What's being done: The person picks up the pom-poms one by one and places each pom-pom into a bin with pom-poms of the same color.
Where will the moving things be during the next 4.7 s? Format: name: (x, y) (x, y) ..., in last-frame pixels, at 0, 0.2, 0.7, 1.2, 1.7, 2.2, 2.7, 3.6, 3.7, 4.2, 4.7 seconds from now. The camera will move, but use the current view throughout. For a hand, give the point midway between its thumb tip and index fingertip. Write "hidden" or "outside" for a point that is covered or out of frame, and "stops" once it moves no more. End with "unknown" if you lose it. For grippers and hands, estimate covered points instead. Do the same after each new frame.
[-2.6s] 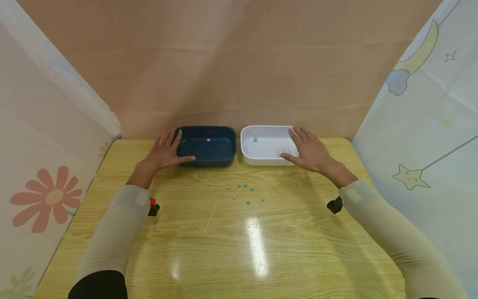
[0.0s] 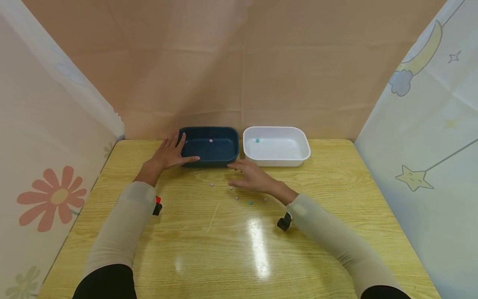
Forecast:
small pink pom-pom: (212, 184) (212, 184) (212, 184) (212, 184) (212, 184) (212, 184) (212, 184) (215, 178) (216, 177) (221, 165) (225, 156)
right hand: (231, 176) (229, 177) (223, 182) (217, 183) (213, 186) (212, 187) (213, 187) (217, 180) (217, 179) (222, 168) (227, 158)

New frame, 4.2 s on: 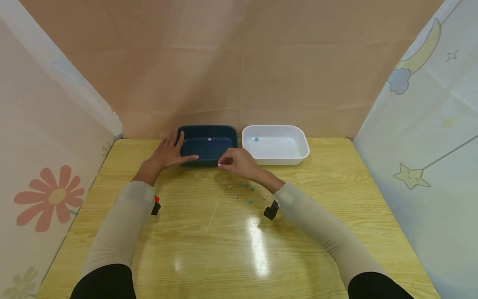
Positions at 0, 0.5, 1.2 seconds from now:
small pink pom-pom: (220, 164) (224, 155) (227, 144)
right hand: (221, 167) (226, 157) (229, 146)

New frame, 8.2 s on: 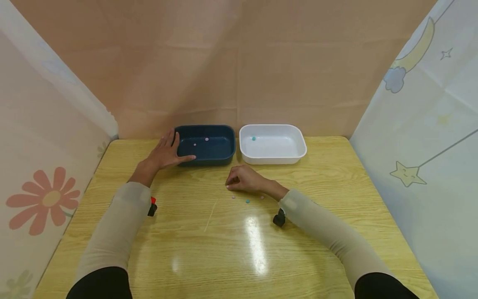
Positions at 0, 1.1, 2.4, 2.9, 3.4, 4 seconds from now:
small pink pom-pom: (227, 186) (227, 183) (228, 168) (230, 158) (230, 153) (228, 145)
right hand: (229, 189) (229, 186) (231, 171) (232, 162) (233, 154) (230, 145)

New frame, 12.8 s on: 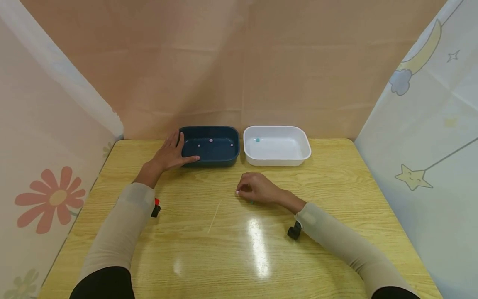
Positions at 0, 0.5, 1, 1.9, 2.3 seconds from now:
small pink pom-pom: (238, 192) (238, 185) (239, 176) (236, 155) (234, 149)
right hand: (241, 195) (241, 188) (242, 179) (238, 158) (236, 150)

